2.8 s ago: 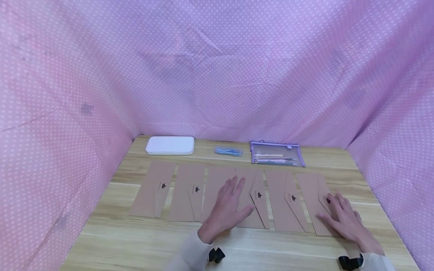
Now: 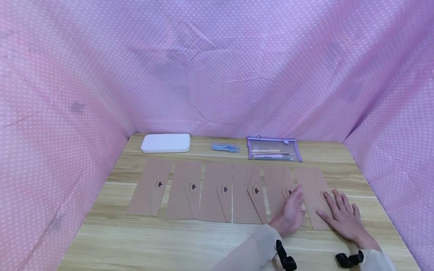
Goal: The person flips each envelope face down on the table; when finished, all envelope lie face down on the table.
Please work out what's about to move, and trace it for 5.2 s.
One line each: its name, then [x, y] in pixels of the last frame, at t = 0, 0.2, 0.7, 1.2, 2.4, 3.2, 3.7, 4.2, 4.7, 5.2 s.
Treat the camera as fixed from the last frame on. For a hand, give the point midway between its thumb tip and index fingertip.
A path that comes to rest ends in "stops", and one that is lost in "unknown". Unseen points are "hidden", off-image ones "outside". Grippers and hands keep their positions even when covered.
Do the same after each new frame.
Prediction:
brown paper envelope: [315, 196] [315, 196] [315, 196] [317, 196] [316, 194] [321, 198] [323, 195] [330, 197] [334, 199] [334, 201]
left hand: [302, 188] [301, 189] [296, 188] [296, 188] [295, 187] [303, 186] [308, 189] [310, 196] stops

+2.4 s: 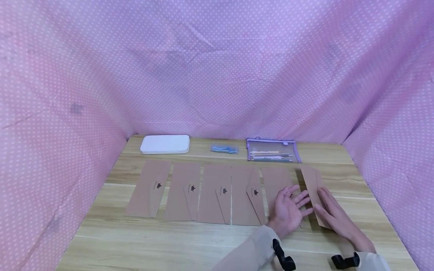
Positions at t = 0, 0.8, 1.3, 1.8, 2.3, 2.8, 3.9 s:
brown paper envelope: [315, 196] [320, 199] [323, 197] [329, 199] [333, 201] [334, 203] [333, 198]
left hand: [294, 188] [302, 187] [307, 190] [310, 198] [308, 199] [309, 200] [316, 212]
right hand: [319, 197] [325, 192] [325, 192] [336, 194] [346, 196] [345, 203] [344, 197]

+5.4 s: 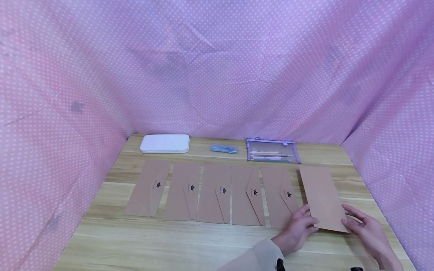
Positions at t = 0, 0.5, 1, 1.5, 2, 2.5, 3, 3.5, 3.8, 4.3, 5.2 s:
left hand: [315, 217] [314, 217] [314, 216] [313, 215] [307, 209] [279, 195] [273, 201] [273, 201] [271, 200] [262, 195] [262, 194]
right hand: [343, 215] [340, 217] [345, 212] [353, 210] [348, 205] [309, 204] [293, 210] [292, 213] [292, 214] [292, 213] [291, 207]

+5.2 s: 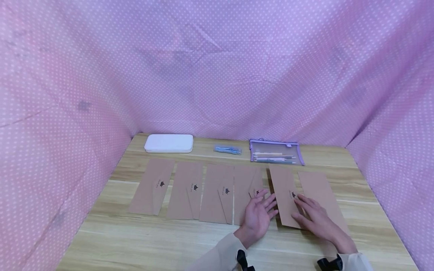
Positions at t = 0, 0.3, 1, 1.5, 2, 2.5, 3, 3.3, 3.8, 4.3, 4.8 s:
brown paper envelope: [287, 196] [286, 196] [288, 196] [294, 193] [297, 194] [298, 197] [302, 194] [301, 189] [289, 187] [284, 183] [286, 190]
left hand: [264, 195] [266, 193] [275, 195] [278, 200] [276, 200] [276, 200] [274, 198] [273, 197] [276, 205] [273, 202] [273, 208]
right hand: [294, 209] [293, 201] [298, 194] [303, 192] [309, 190] [305, 197] [313, 197] [312, 193] [300, 190] [304, 198] [303, 208]

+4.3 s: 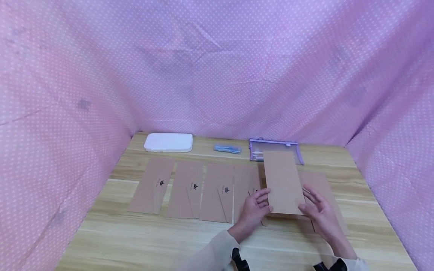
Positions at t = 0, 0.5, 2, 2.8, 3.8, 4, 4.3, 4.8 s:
brown paper envelope: [283, 182] [286, 189] [289, 197] stops
left hand: [272, 201] [272, 207] [276, 206] [276, 207] [235, 185] [226, 186] [223, 188] [224, 191]
right hand: [303, 197] [302, 207] [311, 212] [314, 212] [271, 201] [264, 204] [260, 209] [259, 212]

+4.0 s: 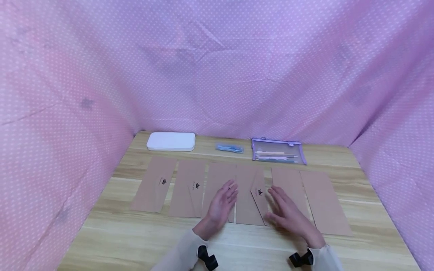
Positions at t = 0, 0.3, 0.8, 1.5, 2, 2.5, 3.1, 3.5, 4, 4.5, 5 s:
brown paper envelope: [252, 193] [252, 193] [252, 193] [252, 194] [253, 193] [254, 193] [254, 196] [257, 194] [263, 197] [264, 196] [269, 194]
left hand: [229, 186] [225, 188] [227, 190] [224, 190] [224, 190] [226, 188] [236, 188] [240, 192] stops
right hand: [267, 204] [262, 209] [262, 212] [261, 212] [260, 203] [262, 191] [273, 184] [276, 184] [273, 185] [268, 189] [278, 190]

